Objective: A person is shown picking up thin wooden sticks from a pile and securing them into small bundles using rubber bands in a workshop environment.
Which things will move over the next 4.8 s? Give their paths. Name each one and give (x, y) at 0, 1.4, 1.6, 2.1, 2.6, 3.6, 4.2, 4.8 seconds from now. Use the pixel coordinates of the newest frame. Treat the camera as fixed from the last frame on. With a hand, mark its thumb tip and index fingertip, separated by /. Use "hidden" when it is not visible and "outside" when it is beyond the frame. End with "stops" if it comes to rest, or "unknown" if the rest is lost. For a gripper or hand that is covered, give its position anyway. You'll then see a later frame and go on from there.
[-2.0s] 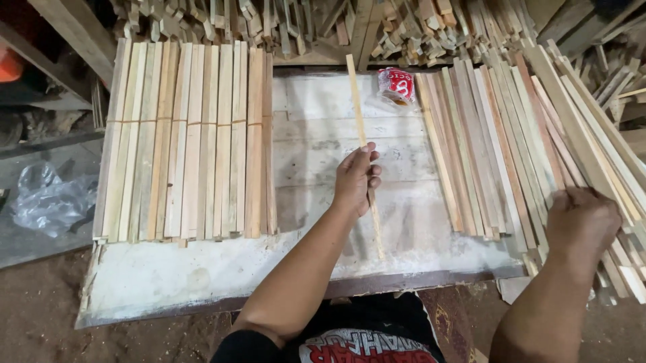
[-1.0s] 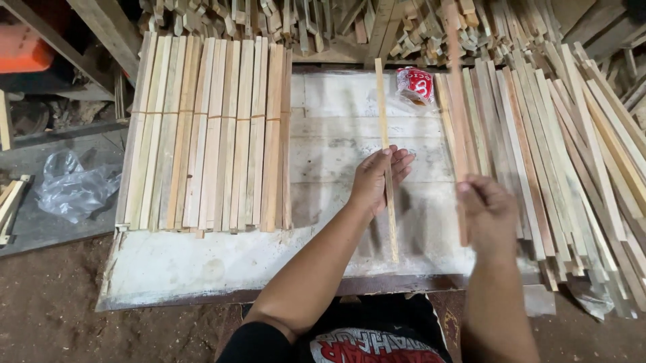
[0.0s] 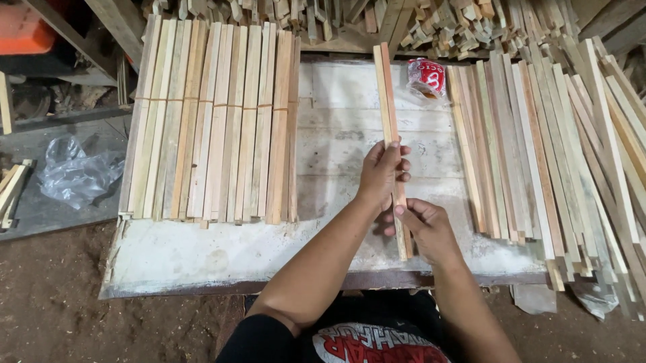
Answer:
bundle of thin wooden sticks: (393, 153) (366, 166) (359, 160) (369, 169) (375, 171) (378, 175) stops
red and clear plastic packet: (426, 79) (426, 79) (426, 79) (422, 73) (428, 92) (422, 66) (424, 81) (424, 81)
clump of orange rubber bands: hidden hidden hidden hidden hidden (429, 95) (419, 123) (419, 123)
left hand: (395, 142)/(400, 141) (352, 127)/(359, 129) (347, 124)/(356, 128) (363, 130)/(372, 138) (371, 131)/(381, 141) (376, 137)/(383, 148) (377, 137)/(382, 149) (381, 137)/(387, 146)
right hand: (394, 208)/(389, 210) (397, 273)/(396, 217) (407, 243)/(398, 201) (424, 89)/(422, 87) (441, 105)/(440, 111) (439, 103)/(437, 95) (433, 97)/(433, 94) (434, 108)/(439, 107)

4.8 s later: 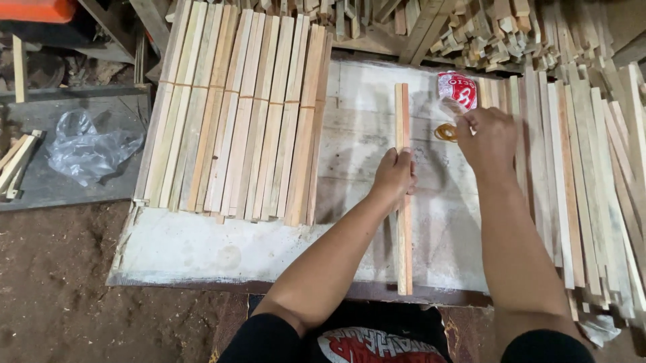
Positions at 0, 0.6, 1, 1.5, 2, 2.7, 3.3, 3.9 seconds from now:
bundle of thin wooden sticks: (404, 188) (402, 188) (405, 184) (415, 193) (432, 217) (402, 201) (385, 211) (377, 211)
orange rubber band: hidden (458, 135) (425, 157) (449, 157) (478, 168) (417, 128) (400, 124) (386, 140)
left hand: (406, 149)/(411, 158) (407, 151)/(412, 161) (423, 158)/(420, 162) (433, 161)/(436, 178) (453, 193)/(452, 212) (409, 175)/(420, 193) (395, 173)/(406, 190) (385, 170)/(392, 185)
right hand: (462, 122)/(466, 121) (467, 138)/(461, 132) (442, 148)/(436, 157) (468, 139)/(476, 119) (486, 141)/(490, 132) (449, 123)/(485, 93) (394, 91)/(408, 63) (380, 133)/(368, 149)

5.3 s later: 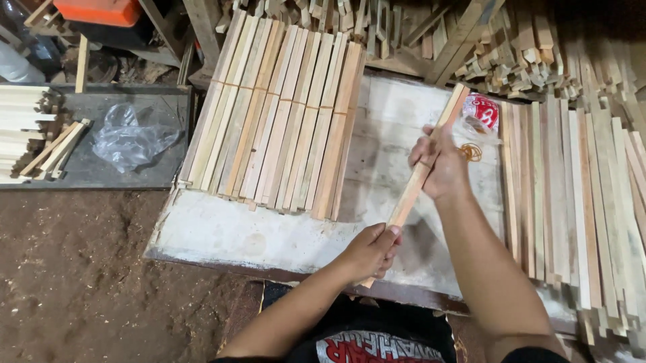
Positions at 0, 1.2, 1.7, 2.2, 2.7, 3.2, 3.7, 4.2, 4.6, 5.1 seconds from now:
bundle of thin wooden sticks: (415, 186) (390, 175) (375, 148) (353, 135) (353, 139) stops
bundle of thin wooden sticks: hidden hidden hidden hidden hidden hidden hidden (481, 150) (415, 170) (421, 173)
orange rubber band: hidden (393, 160) (377, 131) (371, 129) (364, 126) (358, 124) stops
left hand: (394, 227)/(400, 244) (382, 219)/(392, 232) (356, 235)/(357, 237) (349, 223)/(345, 214) (354, 214)/(344, 197) (438, 247)/(436, 229) (470, 231)/(472, 222) (454, 191)/(449, 181) (421, 167)/(424, 167) (430, 169)/(433, 177)
right hand: (445, 125)/(424, 131) (400, 166)/(401, 166) (376, 135)/(382, 131) (352, 127)/(359, 122) (353, 126)/(365, 122) (522, 208)/(546, 207) (536, 233)/(551, 243) (473, 240)/(472, 233) (503, 228)/(525, 225) (525, 226)/(530, 240)

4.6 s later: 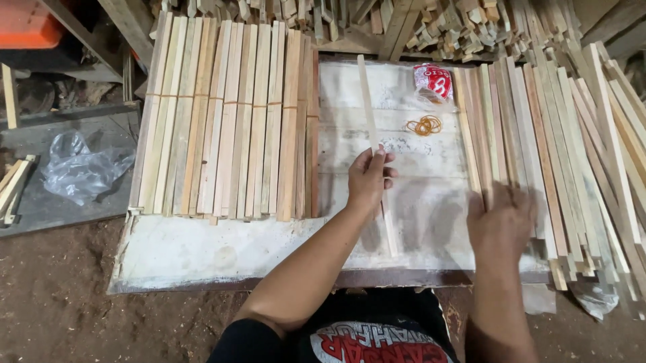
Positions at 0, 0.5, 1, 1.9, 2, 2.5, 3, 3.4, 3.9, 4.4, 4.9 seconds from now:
bundle of thin wooden sticks: (376, 156) (382, 159) (386, 161) (386, 161) (380, 166) (374, 167) (372, 151) (367, 161) (370, 171) (375, 169) (384, 172)
orange rubber band: hidden hidden hidden hidden hidden hidden hidden hidden (419, 128) (394, 153) (402, 148)
left hand: (382, 152)/(386, 152) (390, 153)/(394, 160) (392, 157)/(398, 159) (390, 152)/(395, 150) (385, 150)/(391, 148) (373, 146)/(381, 145) (376, 144)/(386, 146) (362, 141)/(378, 146) (366, 143)/(379, 151) (391, 149)/(388, 156) (399, 155)/(399, 165)
right hand: (471, 199)/(491, 192) (492, 193)/(500, 205) (481, 195)/(498, 196) (384, 214)/(385, 210) (387, 220)/(387, 210) (384, 275)/(396, 217) (388, 237)/(379, 234) (383, 240)/(375, 245) (424, 137)/(422, 129) (396, 155)/(395, 157) (430, 145)/(416, 134)

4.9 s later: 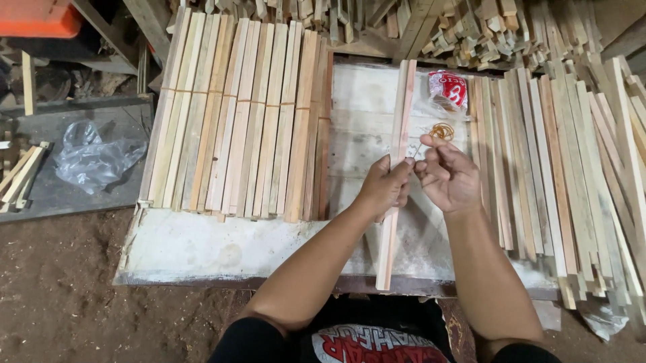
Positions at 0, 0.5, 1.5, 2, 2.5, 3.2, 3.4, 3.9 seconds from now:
bundle of thin wooden sticks: (396, 174) (406, 191) (397, 177) (404, 184) (401, 182) (400, 180) (452, 135) (459, 133)
orange rubber band: (416, 152) (431, 121) (404, 109) (421, 106) hidden hidden hidden hidden
left hand: (412, 158)/(412, 168) (419, 170)/(426, 184) (404, 155)/(410, 169) (415, 163)/(415, 181) (411, 165)/(418, 178) (411, 162)/(414, 178) (427, 182)/(431, 195) (428, 185)/(430, 202)
right hand: (444, 150)/(431, 138) (435, 81)/(437, 73) (417, 82)/(451, 58) (419, 66)/(445, 30) (407, 89)/(398, 104) (410, 121)/(395, 136) (488, 80)/(465, 93) (479, 108)/(454, 115)

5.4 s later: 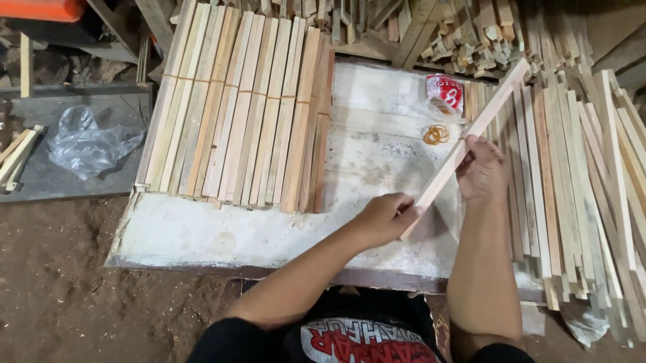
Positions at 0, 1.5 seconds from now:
bundle of thin wooden sticks: (461, 150) (321, 135)
orange rubber band: (465, 140) (323, 115)
left hand: (415, 210)/(413, 215) (312, 225)/(311, 231)
right hand: (469, 137)/(473, 149) (320, 149)/(326, 135)

